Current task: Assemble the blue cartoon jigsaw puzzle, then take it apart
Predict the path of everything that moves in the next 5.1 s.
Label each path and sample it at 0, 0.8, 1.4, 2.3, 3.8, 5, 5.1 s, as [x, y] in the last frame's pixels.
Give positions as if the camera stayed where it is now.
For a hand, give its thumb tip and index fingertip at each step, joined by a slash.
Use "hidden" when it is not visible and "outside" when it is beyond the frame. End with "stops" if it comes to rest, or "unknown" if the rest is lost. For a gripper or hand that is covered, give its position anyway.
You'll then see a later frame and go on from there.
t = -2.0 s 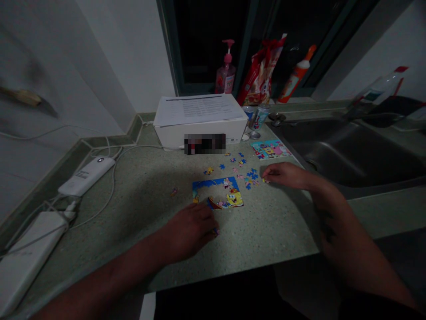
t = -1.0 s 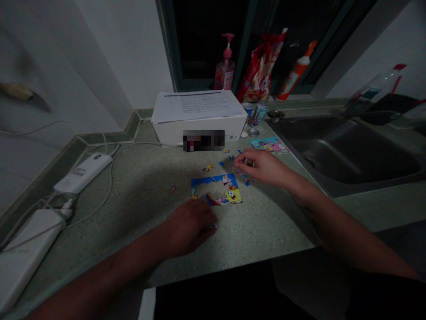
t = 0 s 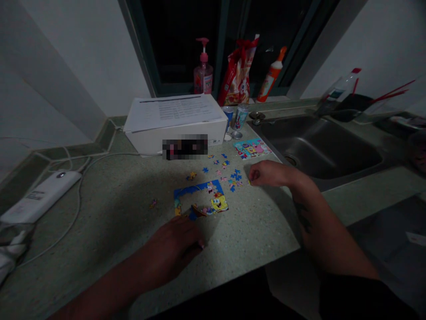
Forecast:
small yellow-pink jigsaw piece: [252, 181] [207, 193] [188, 208] [189, 207] [208, 197] [209, 200] [209, 201]
left hand: [200, 246]/[202, 249] [190, 221]/[195, 220] [185, 212]/[187, 210] [186, 212]/[185, 213] [196, 232]/[202, 227] stops
right hand: [254, 182]/[251, 182] [207, 195]/[207, 196] [189, 206]/[190, 203] [193, 212]/[189, 204] [212, 202]/[208, 199] [210, 205]/[207, 203] [210, 204]/[206, 204]

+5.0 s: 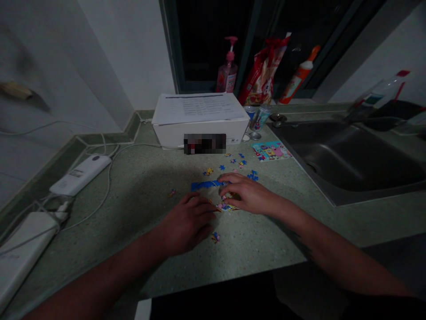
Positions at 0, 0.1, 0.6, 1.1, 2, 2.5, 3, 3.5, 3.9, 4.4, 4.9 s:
small pink multicolored jigsaw piece: [172, 193] [172, 193] [172, 193] [172, 193] [172, 193] [184, 192] [207, 209] [211, 206] stops
left hand: [212, 227]/[218, 222] [212, 227]/[218, 223] [212, 227]/[217, 224] [170, 188]/[170, 185] [171, 195]/[171, 195] [185, 194]/[182, 194] [206, 210]/[203, 208] [210, 208]/[207, 207] stops
right hand: [225, 202]/[223, 200] [225, 201]/[222, 200] [225, 199]/[225, 202] [235, 180]/[230, 181] [234, 181]/[231, 182] [228, 185]/[225, 186] [211, 210]/[208, 207] [214, 209]/[213, 207] [216, 209]/[211, 209] [216, 207]/[213, 206] [216, 211]/[210, 206]

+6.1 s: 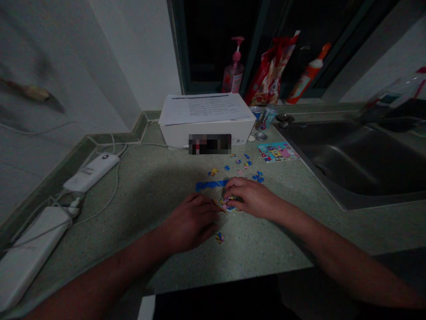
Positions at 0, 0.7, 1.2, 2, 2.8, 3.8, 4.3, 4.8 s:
small pink multicolored jigsaw piece: [224, 201] [224, 201] [224, 200] [215, 206] [216, 205] [227, 194] [225, 201] [224, 200]
left hand: [217, 226]/[220, 224] [217, 227]/[221, 223] [217, 226]/[220, 223] [210, 205]/[209, 207] [211, 207]/[212, 200] [212, 211]/[217, 208] [220, 226]/[221, 224] [219, 227]/[222, 224]
right hand: [228, 203]/[225, 202] [228, 203]/[225, 202] [228, 202]/[225, 201] [218, 212]/[215, 208] [221, 206]/[217, 205] [228, 194]/[230, 198] [227, 199]/[228, 203] [227, 198]/[228, 203]

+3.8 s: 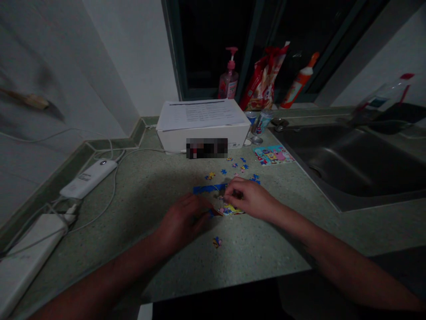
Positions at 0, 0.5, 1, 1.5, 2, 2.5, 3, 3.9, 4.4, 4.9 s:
small pink multicolored jigsaw piece: [224, 198] [222, 205] [222, 204] [223, 198] [220, 201] [212, 198] [215, 202] [216, 203] [205, 192] [184, 184]
left hand: [209, 215]/[214, 212] [217, 230]/[218, 228] [216, 231]/[219, 229] [208, 211]/[213, 210] [216, 207]/[222, 206] [208, 201]/[211, 196] [212, 205]/[216, 204] [213, 209]/[215, 206] [201, 194]/[201, 194] [183, 184]/[185, 184]
right hand: [225, 198]/[227, 201] [224, 203]/[226, 207] [225, 202]/[225, 206] [227, 197]/[226, 201] [224, 200]/[225, 205] [221, 200]/[220, 202] [221, 202]/[220, 203] [221, 203]/[220, 203] [222, 240]/[216, 230] [222, 247]/[218, 245]

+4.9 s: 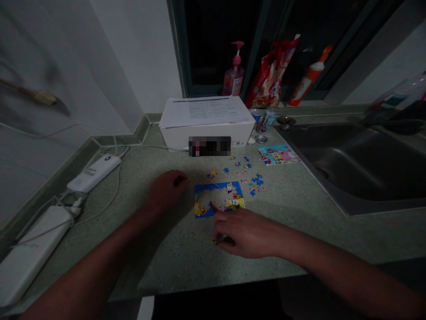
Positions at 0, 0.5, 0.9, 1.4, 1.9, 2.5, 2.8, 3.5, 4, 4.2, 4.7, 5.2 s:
small blue, yellow and red jigsaw piece: [217, 239] [216, 236] [215, 232] [213, 218] [211, 204] [207, 169] [204, 168] [211, 194] [210, 196] [210, 196] [211, 197] [225, 186]
left hand: [185, 182]/[187, 182] [184, 183]/[186, 184] [196, 192]/[201, 191] [207, 204]/[209, 206] [206, 200]/[208, 201] [175, 177]/[179, 178] [175, 178]/[179, 178] [177, 177]/[181, 179] [176, 178]/[181, 180] stops
right hand: [221, 246]/[218, 244] [219, 240]/[214, 238] [219, 237]/[214, 236] [220, 235]/[218, 237] [215, 209]/[213, 202] [212, 175]/[208, 176] [212, 175]/[205, 173] [211, 197]/[210, 196] [214, 197]/[211, 195] [213, 197]/[211, 196] [215, 194]/[213, 196] [227, 187]/[225, 189]

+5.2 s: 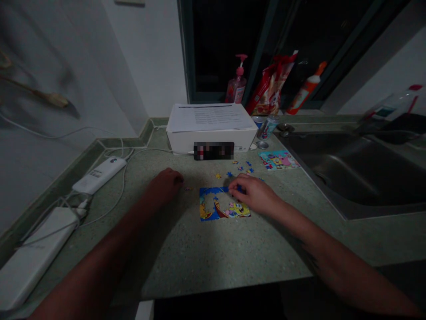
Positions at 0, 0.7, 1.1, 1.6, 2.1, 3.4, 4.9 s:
small blue, yellow and red jigsaw piece: [230, 189] [225, 190] [220, 193] [215, 200] [222, 199] stops
left hand: [179, 183]/[183, 183] [179, 183]/[179, 182] [195, 184]/[194, 182] [212, 198]/[211, 201] [218, 218]/[219, 218] [217, 218]/[221, 216] [216, 220]/[219, 212]
right hand: [231, 191]/[229, 192] [229, 193]/[227, 194] [224, 195]/[220, 194] [220, 201]/[216, 198] [227, 199]/[224, 199] [226, 203]/[223, 202] [226, 202]/[225, 203]

